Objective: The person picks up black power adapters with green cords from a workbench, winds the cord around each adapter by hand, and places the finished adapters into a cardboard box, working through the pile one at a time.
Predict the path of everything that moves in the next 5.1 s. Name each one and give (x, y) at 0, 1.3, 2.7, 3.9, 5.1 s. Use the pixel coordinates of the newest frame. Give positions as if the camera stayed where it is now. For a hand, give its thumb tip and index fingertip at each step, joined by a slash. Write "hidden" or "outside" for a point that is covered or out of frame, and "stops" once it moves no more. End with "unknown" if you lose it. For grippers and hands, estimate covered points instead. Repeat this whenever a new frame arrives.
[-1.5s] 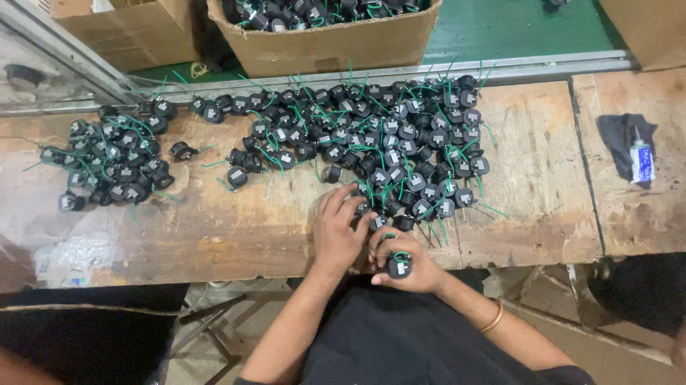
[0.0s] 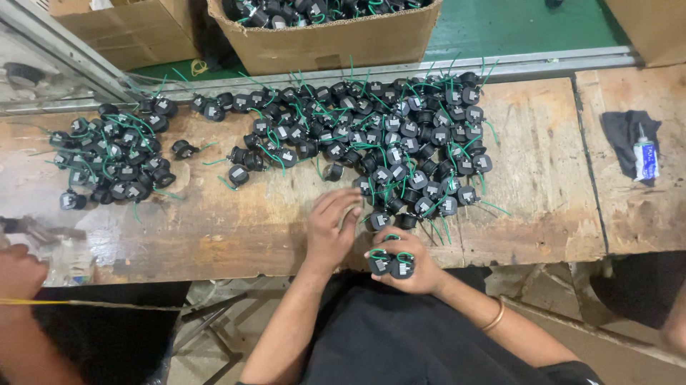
black adapter with green cord: (402, 266) (423, 244) outside hidden hidden
black adapter with green cord: (379, 262) (406, 231) outside hidden hidden
black adapter with green cord: (362, 187) (387, 247) hidden hidden hidden
black adapter with green cord: (333, 171) (333, 171) (334, 181) (376, 252) (391, 252)
left hand: (361, 212)/(360, 199) (372, 254)/(369, 247) (332, 196)/(326, 190) (376, 235)/(383, 229) (336, 204)/(342, 196)
right hand: (375, 280)/(371, 255) (402, 254)/(395, 229) outside (385, 272)/(378, 240) (381, 265)/(377, 235)

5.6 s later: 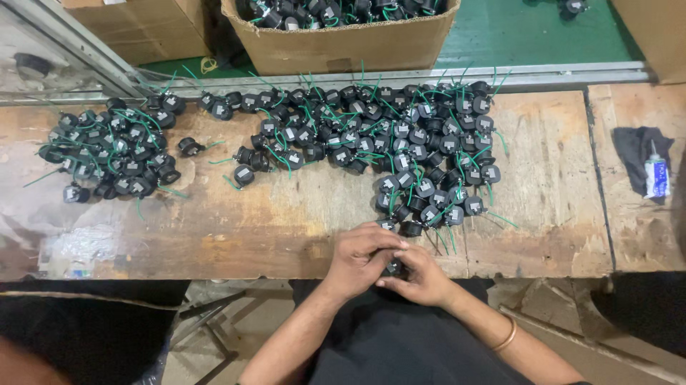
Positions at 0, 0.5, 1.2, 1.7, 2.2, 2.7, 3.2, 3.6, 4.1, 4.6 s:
heap of black adapters: (113, 152) (113, 152) (113, 152) (111, 153) (206, 150) (290, 183) (299, 186) stops
black adapter with green cord: hidden hidden hidden hidden hidden hidden (289, 236) (282, 235) (388, 265) (389, 273)
left hand: (395, 249)/(400, 244) (398, 262)/(384, 258) (144, 149)/(117, 143) (146, 115)/(95, 100) (225, 133)/(201, 115) (315, 156)/(293, 132) (262, 229)/(272, 216) (274, 235)/(277, 225) (380, 270)/(386, 261) (371, 274)/(375, 261)
right hand: (382, 285)/(385, 258) (380, 281)/(385, 254) (383, 285)/(380, 266) (383, 290)/(382, 271) (378, 282)/(377, 264) (375, 282)/(373, 263) (382, 282)/(373, 252) (370, 271)/(360, 263) (375, 283)/(374, 247) (374, 289)/(376, 264)

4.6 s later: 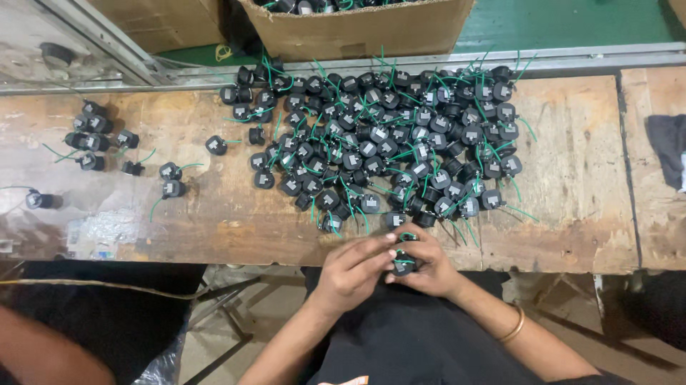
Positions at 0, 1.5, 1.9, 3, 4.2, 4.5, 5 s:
black adapter with green cord: (403, 264) (422, 266) (424, 267) (423, 268) (431, 248) (434, 248) (431, 257)
black adapter with green cord: hidden (388, 264) (398, 260) (398, 263) (414, 239) (415, 238) (413, 247)
black adapter with green cord: hidden hidden hidden hidden (337, 233) (398, 260) (391, 263)
left hand: (385, 264)/(389, 252) (386, 247)/(378, 243) (390, 267)/(389, 257) (390, 260)/(395, 245) (334, 237)/(328, 231) (397, 244)/(399, 242) (359, 244)/(348, 241)
right hand: (388, 280)/(390, 255) (402, 287)/(391, 238) (396, 281)/(397, 252) (395, 280)/(395, 251) (417, 260)/(401, 231) (410, 258)/(398, 230) (405, 270)/(400, 247)

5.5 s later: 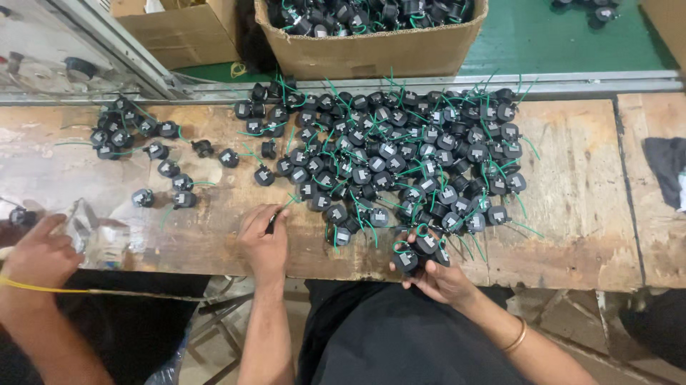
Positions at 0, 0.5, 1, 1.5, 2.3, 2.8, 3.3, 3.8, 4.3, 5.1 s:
black adapter with green cord: (442, 257) (443, 257) (437, 265) (444, 266) outside hidden hidden hidden hidden hidden
black adapter with green cord: (272, 222) (406, 256) (403, 265) (407, 282) (466, 24) hidden hidden hidden hidden hidden
black adapter with green cord: hidden hidden hidden hidden hidden hidden (314, 231) (399, 253) (394, 268) hidden
black adapter with green cord: hidden hidden hidden hidden hidden hidden hidden hidden (304, 177) (404, 263)
left hand: (286, 212)/(278, 204) (424, 260)/(413, 243) (410, 270)/(392, 262) (288, 220)/(282, 215) (327, 223)/(311, 202) (317, 218)/(317, 207) (309, 222)/(310, 213) (393, 258)/(384, 248) (312, 197)/(318, 187) (383, 264)/(384, 254)
right hand: (431, 265)/(411, 239) (422, 271)/(420, 230) (413, 275)/(416, 242) (415, 282)/(409, 243) (493, 6)/outside outside (415, 274)/(391, 237) (395, 266)/(392, 250) (382, 279)/(377, 259) (391, 280)/(393, 253)

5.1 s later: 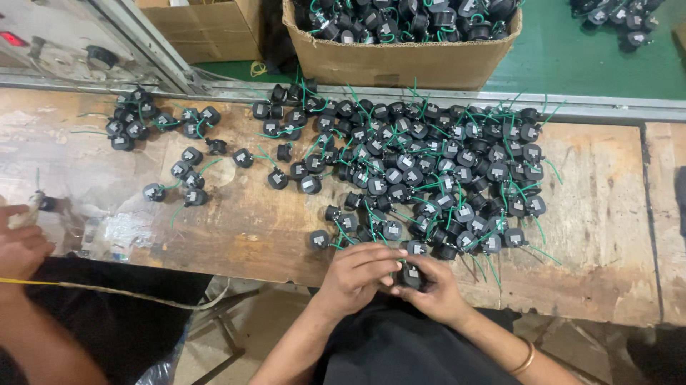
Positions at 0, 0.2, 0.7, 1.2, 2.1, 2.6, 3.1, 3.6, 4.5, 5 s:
black adapter with green cord: (318, 240) (318, 240) (319, 241) (358, 252) (423, 269) (390, 282) (420, 283) (429, 275) (417, 281) (435, 265)
black adapter with green cord: hidden hidden hidden hidden hidden hidden (332, 210) (303, 239) (399, 275) (416, 257)
left hand: (392, 275)/(394, 265) (403, 281)/(392, 272) (312, 251)/(326, 234) (303, 250)/(319, 237) (422, 260)/(437, 254) (378, 284)/(377, 276) (327, 227)/(338, 214) (305, 230)/(305, 225) (398, 265)/(387, 261) (326, 233)/(333, 226)
right hand: (396, 289)/(400, 263) (394, 287)/(399, 267) (394, 287)/(405, 265) (403, 281)/(396, 261) (396, 273)/(398, 250) (386, 294)/(382, 271) (387, 295)/(404, 285) (404, 293)/(412, 275) (389, 284)/(396, 260) (425, 272)/(407, 248)

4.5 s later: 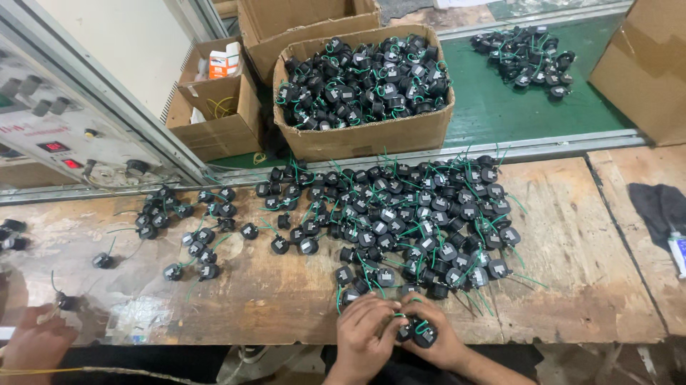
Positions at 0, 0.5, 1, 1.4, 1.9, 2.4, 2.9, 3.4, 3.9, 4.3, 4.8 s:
black adapter with green cord: (424, 335) (436, 314) (436, 319) (434, 332) (444, 312) (441, 319) (440, 324) (437, 321) (451, 319) (454, 323) (358, 86)
black adapter with green cord: (404, 329) (418, 309) (420, 308) (418, 320) (431, 301) (428, 305) (425, 310) (425, 307) (440, 302) (441, 308) hidden
black adapter with green cord: (350, 297) (351, 300) (401, 326) (395, 332) (417, 321) hidden hidden hidden hidden hidden hidden
black adapter with green cord: (344, 275) (344, 275) (344, 275) (344, 275) (351, 287) (393, 297) (396, 304) (387, 308) (386, 318) (365, 323) (326, 91)
left hand: (399, 317)/(387, 314) (331, 297)/(337, 289) (390, 306)/(388, 296) (393, 333)/(379, 326) (353, 325)/(344, 300) (403, 329)/(395, 316) (409, 326)/(406, 299) (390, 329)/(392, 318) (414, 321)/(410, 319) (405, 327)/(406, 317) (286, 288)/(278, 282)
right hand: (399, 343)/(401, 316) (428, 323)/(409, 302) (418, 327)/(406, 304) (402, 345)/(403, 317) (437, 317)/(419, 298) (430, 330)/(414, 298) (415, 337)/(411, 301) (409, 333)/(412, 301) (429, 339)/(429, 295) (432, 346)/(430, 299) (355, 71)/(347, 66)

